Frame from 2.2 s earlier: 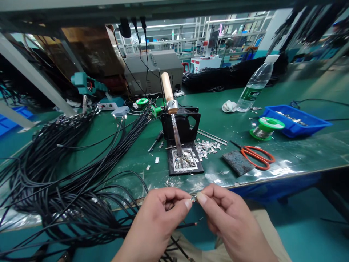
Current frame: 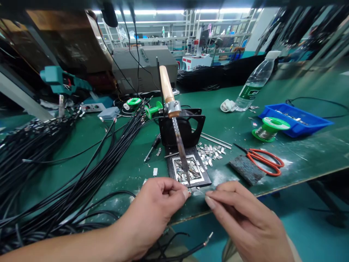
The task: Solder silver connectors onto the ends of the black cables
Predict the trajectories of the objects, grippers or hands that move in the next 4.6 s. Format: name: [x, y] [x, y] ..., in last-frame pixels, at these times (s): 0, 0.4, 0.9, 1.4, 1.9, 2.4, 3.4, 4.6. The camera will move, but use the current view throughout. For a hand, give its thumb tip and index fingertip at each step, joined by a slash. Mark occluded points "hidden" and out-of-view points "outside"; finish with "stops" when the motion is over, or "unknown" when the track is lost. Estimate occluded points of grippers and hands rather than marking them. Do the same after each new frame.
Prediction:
left hand: [195, 188]/[189, 199] [196, 187]/[187, 197] [200, 191]/[190, 196] [198, 189]/[189, 197] [196, 184]/[189, 194] stops
right hand: [209, 201]/[207, 201] [205, 199]/[201, 200] [204, 201]/[201, 205] [207, 201]/[204, 205] [204, 197]/[202, 201] [203, 196]/[200, 199] [203, 194]/[201, 199] [203, 192]/[200, 197]

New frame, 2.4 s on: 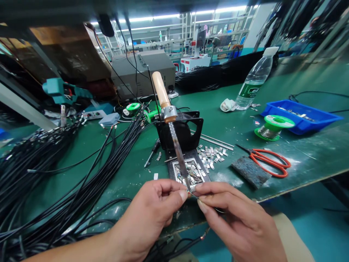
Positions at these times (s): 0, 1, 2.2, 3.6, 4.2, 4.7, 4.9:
right hand: [204, 202]/[200, 207] [204, 201]/[201, 206] [203, 199]/[200, 204] [195, 188]/[196, 205] [192, 182]/[199, 202] stops

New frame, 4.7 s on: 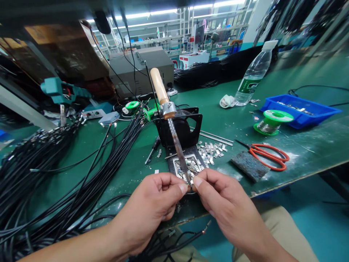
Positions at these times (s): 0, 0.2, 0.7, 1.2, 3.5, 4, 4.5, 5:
black cable with silver connector: [189, 186] [189, 186] [189, 187] [189, 186] [113, 131] [111, 134] [108, 138] [108, 138]
black cable with silver connector: hidden hidden hidden hidden hidden hidden outside [196, 261]
short piece of solder wire: hidden hidden hidden hidden [218, 243] [225, 244] [222, 235] hidden
left hand: [194, 182]/[186, 193] [194, 183]/[186, 196] [197, 184]/[186, 195] [198, 184]/[186, 196] [115, 142]/[112, 148] unknown
right hand: [192, 175]/[199, 196] [193, 177]/[198, 196] [194, 177]/[200, 197] [193, 176]/[200, 197] [223, 221]/[233, 247] [229, 224]/[235, 247] [226, 217]/[235, 242] [227, 218]/[233, 242]

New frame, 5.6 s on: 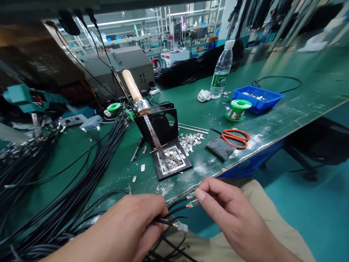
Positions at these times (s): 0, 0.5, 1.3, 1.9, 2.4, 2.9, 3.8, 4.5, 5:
black cable with silver connector: [176, 225] [178, 227] [179, 217] [178, 210] [176, 204] [176, 201] stops
left hand: [163, 222]/[159, 235] [163, 228]/[162, 236] [178, 218]/[171, 238] [176, 212]/[175, 230] [175, 204]/[171, 228] [175, 204]/[167, 231] [176, 203]/[165, 226] [174, 203]/[170, 229] [175, 202]/[169, 224]
right hand: [196, 190]/[205, 210] [193, 192]/[204, 212] [199, 193]/[201, 203] [188, 203]/[188, 212] [178, 199]/[185, 219] [178, 195]/[186, 216] [179, 196]/[186, 216] [178, 193]/[186, 214] [180, 194]/[188, 214]

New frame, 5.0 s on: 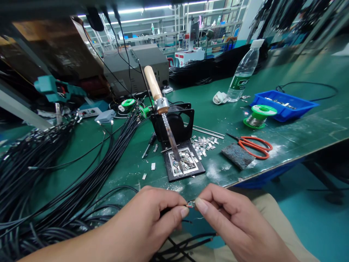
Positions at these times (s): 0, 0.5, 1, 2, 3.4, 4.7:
black cable with silver connector: [189, 205] [189, 203] [188, 199] [188, 198] [188, 197] [185, 192]
short piece of solder wire: [198, 218] [199, 216] [197, 211] [197, 208] [196, 207] [187, 206]
left hand: [189, 207]/[181, 229] [188, 206]/[183, 227] [186, 201]/[177, 229] [186, 200]/[179, 225] [187, 200]/[178, 226] [184, 195]/[178, 216]
right hand: [196, 200]/[202, 222] [195, 196]/[201, 220] [194, 193]/[200, 215] [194, 194]/[199, 215] [192, 192]/[197, 213] [195, 210]/[189, 212]

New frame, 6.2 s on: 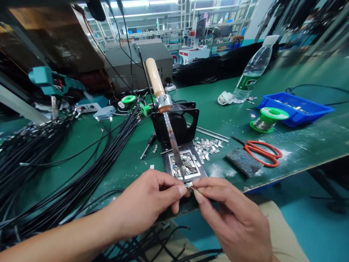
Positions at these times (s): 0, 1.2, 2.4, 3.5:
black cable with silver connector: [188, 186] [185, 185] [188, 191] [189, 194]
short piece of solder wire: [194, 188] [190, 187] [193, 191] [196, 195]
left hand: [196, 190]/[176, 212] [188, 189]/[173, 212] [192, 195]/[177, 220] [192, 197]/[182, 225]
right hand: [200, 194]/[199, 198] [197, 191]/[195, 198] [200, 198]/[200, 203] [204, 201]/[205, 207]

